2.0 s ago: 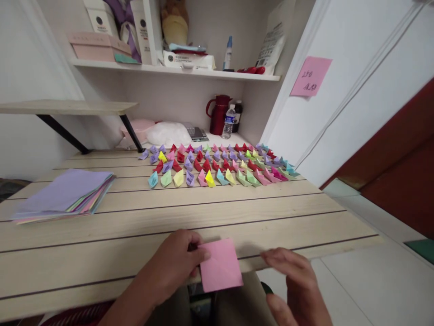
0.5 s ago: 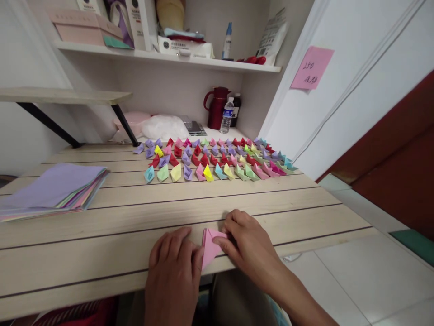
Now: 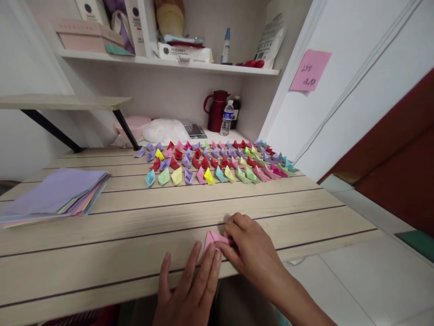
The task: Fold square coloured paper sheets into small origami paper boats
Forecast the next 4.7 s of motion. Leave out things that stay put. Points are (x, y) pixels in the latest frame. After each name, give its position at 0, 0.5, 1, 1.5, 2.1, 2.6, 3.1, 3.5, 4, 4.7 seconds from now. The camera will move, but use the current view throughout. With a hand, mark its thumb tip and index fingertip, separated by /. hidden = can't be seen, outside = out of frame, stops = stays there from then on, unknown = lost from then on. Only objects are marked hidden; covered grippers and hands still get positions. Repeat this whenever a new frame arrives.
pink origami paper: (214, 243) (218, 241) (216, 241) (209, 244) (218, 241) (212, 252) (217, 263) (219, 262) (214, 261) (214, 260)
left hand: (209, 278)/(223, 260) (199, 284)/(223, 257) (200, 284)/(219, 256) (217, 285)/(204, 251) (204, 268)/(217, 242) (201, 279)/(211, 255) (203, 289)/(211, 270) (218, 295)/(212, 263) (203, 275)/(209, 265) (198, 270)/(199, 271)
right hand: (221, 242)/(226, 242) (250, 245)/(239, 233) (226, 283)/(219, 248) (214, 276)/(211, 242) (244, 266)/(237, 233) (231, 266)/(216, 247) (242, 285)/(236, 263) (229, 263)/(225, 252) (231, 261)/(226, 246) (216, 251)/(221, 258)

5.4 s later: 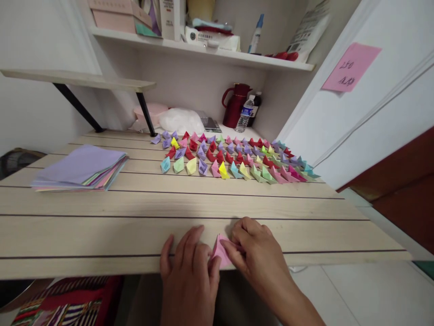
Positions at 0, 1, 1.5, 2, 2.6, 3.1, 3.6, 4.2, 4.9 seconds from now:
pink origami paper: (221, 252) (229, 244) (228, 244) (227, 241) (223, 243) (222, 260) (242, 236) (244, 253) (249, 259)
left hand: (210, 254)/(211, 251) (229, 282)/(238, 257) (219, 282)/(236, 255) (214, 282)/(233, 254) (225, 287)/(232, 259) unknown
right hand: (225, 238)/(233, 249) (251, 237)/(242, 225) (247, 274)/(237, 248) (258, 262)/(257, 237) (244, 273)/(229, 247) (246, 274)/(230, 257) (245, 245)/(237, 250) (271, 246)/(244, 234) (259, 246)/(239, 246)

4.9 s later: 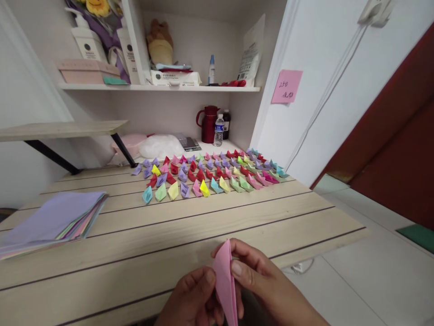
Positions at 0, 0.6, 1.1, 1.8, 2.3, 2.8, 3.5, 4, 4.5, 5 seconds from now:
pink origami paper: (226, 280) (228, 279) (225, 263) (219, 272) (233, 273) (243, 280) (242, 277) (220, 267) (230, 277) (225, 261)
left hand: (219, 269)/(232, 301) (220, 273)/(226, 286) (203, 273)/(188, 252) (200, 272)/(207, 267) (217, 281)/(214, 266) (225, 263)/(230, 277) (187, 251)/(195, 258) (211, 279)/(207, 268) (209, 278)/(219, 269) (209, 266)/(222, 249)
right hand: (229, 265)/(216, 269) (225, 277)/(220, 242) (228, 256)/(231, 257) (232, 266)/(222, 256) (232, 264)/(233, 269) (229, 269)/(241, 273) (228, 266)/(236, 264) (232, 261)/(225, 261) (238, 269)/(222, 257) (232, 252)/(221, 256)

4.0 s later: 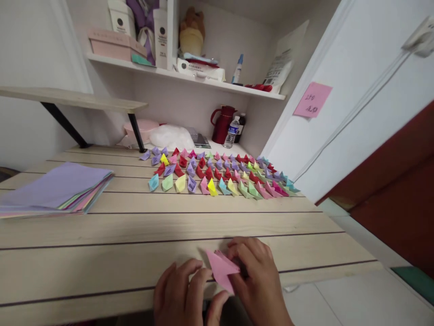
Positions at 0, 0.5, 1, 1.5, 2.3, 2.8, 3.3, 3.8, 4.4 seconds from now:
pink origami paper: (222, 269) (234, 282) (231, 264) (232, 272) (228, 270) (230, 273) (229, 273) (231, 274) (230, 277)
left hand: (216, 280)/(212, 268) (212, 279)/(222, 272) (212, 266)/(227, 251) (205, 277)/(225, 264) (212, 287)/(223, 263) (206, 301)/(232, 275) (208, 301)/(229, 273) (217, 280)/(225, 276) (216, 277)/(218, 274)
right hand: (236, 265)/(230, 264) (243, 275)/(229, 259) (238, 256)/(227, 258) (249, 273)/(234, 270) (251, 297)/(236, 285) (253, 315)/(231, 298) (241, 310)/(233, 278) (244, 288)/(231, 273) (239, 290)/(232, 272)

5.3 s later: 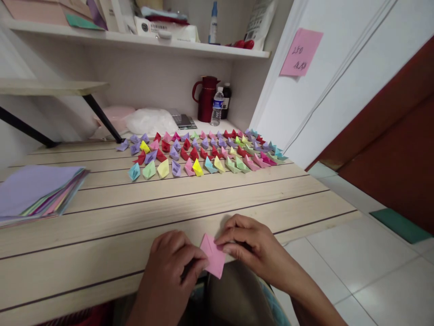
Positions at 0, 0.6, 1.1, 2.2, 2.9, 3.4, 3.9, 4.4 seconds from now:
left hand: (204, 258)/(205, 262) (209, 265)/(205, 259) (208, 264)/(205, 256) (199, 242)/(200, 249) (197, 236)/(197, 245) (209, 267)/(215, 245) (187, 276)/(209, 248) (188, 268)/(192, 252)
right hand: (222, 247)/(217, 250) (221, 262)/(213, 247) (221, 251)/(213, 247) (217, 235)/(220, 243) (217, 237)/(205, 232) (219, 237)/(207, 230) (221, 271)/(208, 250) (213, 291)/(208, 251)

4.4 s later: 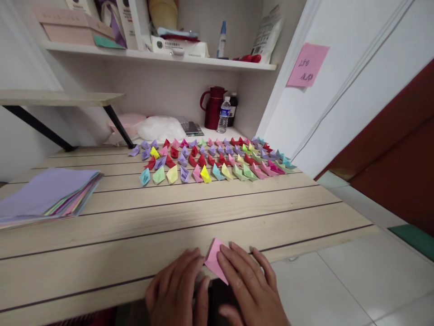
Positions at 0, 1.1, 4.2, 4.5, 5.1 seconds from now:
pink origami paper: (216, 259) (221, 257) (221, 282) (212, 272) (215, 265)
left hand: (198, 276)/(202, 259) (204, 250)/(207, 257) unknown
right hand: (222, 302)/(218, 259) (222, 238)/(227, 248) (233, 283)/(231, 273) (237, 285)/(230, 259) (232, 274)/(216, 261)

